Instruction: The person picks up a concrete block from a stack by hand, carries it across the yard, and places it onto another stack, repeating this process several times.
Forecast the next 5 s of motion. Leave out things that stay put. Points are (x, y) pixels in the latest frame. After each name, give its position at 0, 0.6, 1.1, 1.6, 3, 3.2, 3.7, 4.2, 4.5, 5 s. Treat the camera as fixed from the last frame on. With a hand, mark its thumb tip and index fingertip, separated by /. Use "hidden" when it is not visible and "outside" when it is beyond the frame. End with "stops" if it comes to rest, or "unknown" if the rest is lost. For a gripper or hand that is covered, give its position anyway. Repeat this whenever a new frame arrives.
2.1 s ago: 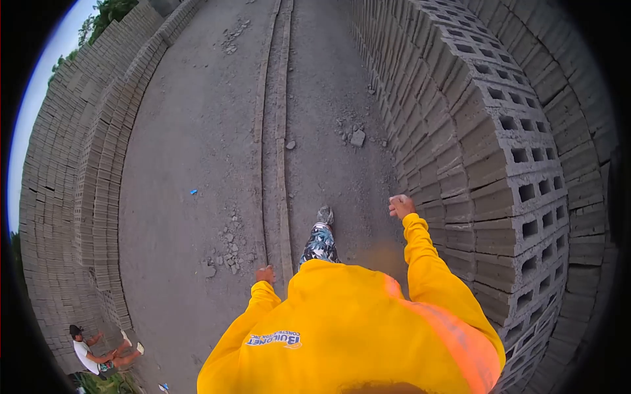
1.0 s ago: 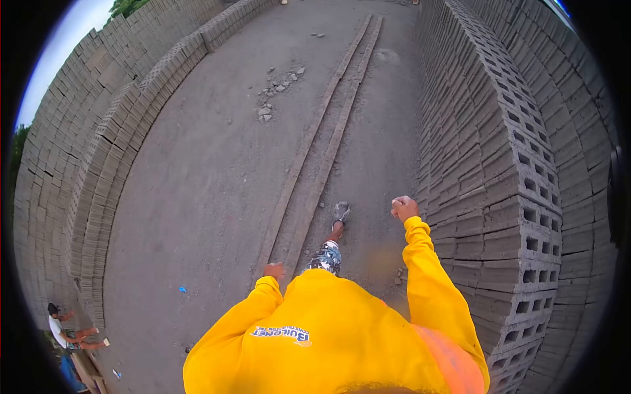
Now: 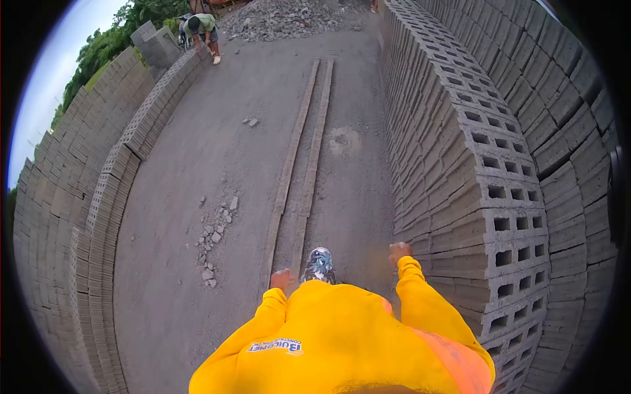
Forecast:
left hand: (289, 270)/(291, 272) (307, 102)/(308, 106) (318, 67)/(315, 70) (324, 38)/(324, 42) outside/(373, 0) outside (394, 5)/(393, 6) (426, 9)/(424, 10) (443, 7)/(443, 8) (441, 10)/(441, 11)
right hand: (391, 248)/(392, 250) (385, 108)/(386, 111) (367, 45)/(368, 48) (353, 20)/(353, 22) (397, 11)/(397, 12) (403, 7)/(403, 8) (424, 11)/(424, 13) (443, 13)/(443, 15) (448, 17)/(448, 18) (469, 22)/(469, 23)

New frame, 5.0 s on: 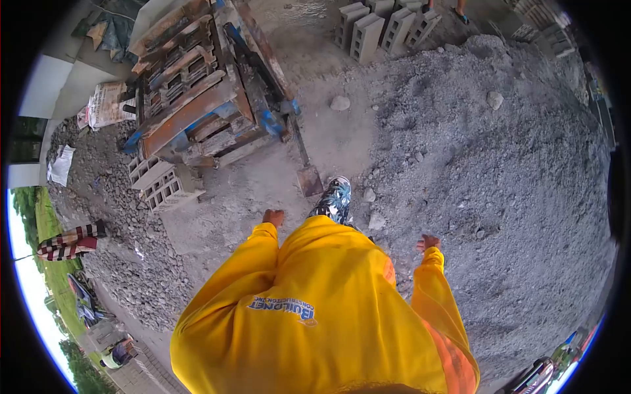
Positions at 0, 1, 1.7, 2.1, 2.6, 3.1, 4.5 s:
gray hollow concrete block: (367, 37) (367, 37) (371, 39) (362, 41) (374, 93) (441, 119) (349, 283)
gray hollow concrete block: (349, 25) (349, 25) (349, 25) (350, 29) (356, 23) (348, 35) (237, 241)
left hand: (283, 215)/(284, 219) (340, 27)/(345, 34) (352, 21)/(352, 34) (352, 21)/(348, 32) (370, 56)/(362, 72) (448, 88)/(439, 107) (338, 300)/(341, 305)
right hand: (423, 233)/(419, 236) (420, 32)/(422, 35) (381, 2)/(382, 5) (337, 13)/(334, 13) (351, 19)/(345, 23) (361, 14)/(347, 21) (231, 278)/(220, 274)

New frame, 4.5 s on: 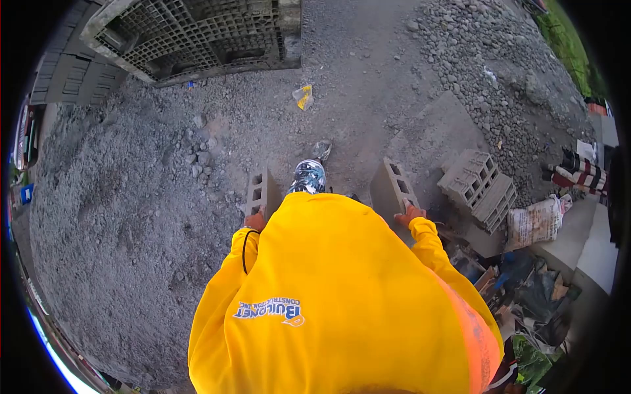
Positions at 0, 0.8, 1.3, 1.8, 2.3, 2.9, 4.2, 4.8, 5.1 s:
gray hollow concrete block: (261, 197) outside outside outside outside hidden hidden hidden hidden
gray hollow concrete block: (393, 193) (426, 76) outside outside outside hidden hidden hidden hidden
left hand: (271, 222)/(261, 205) (351, 18)/(340, 12) outside outside outside outside unknown
right hand: (396, 216)/(408, 200) (433, 60)/(439, 62) outside outside outside outside unknown

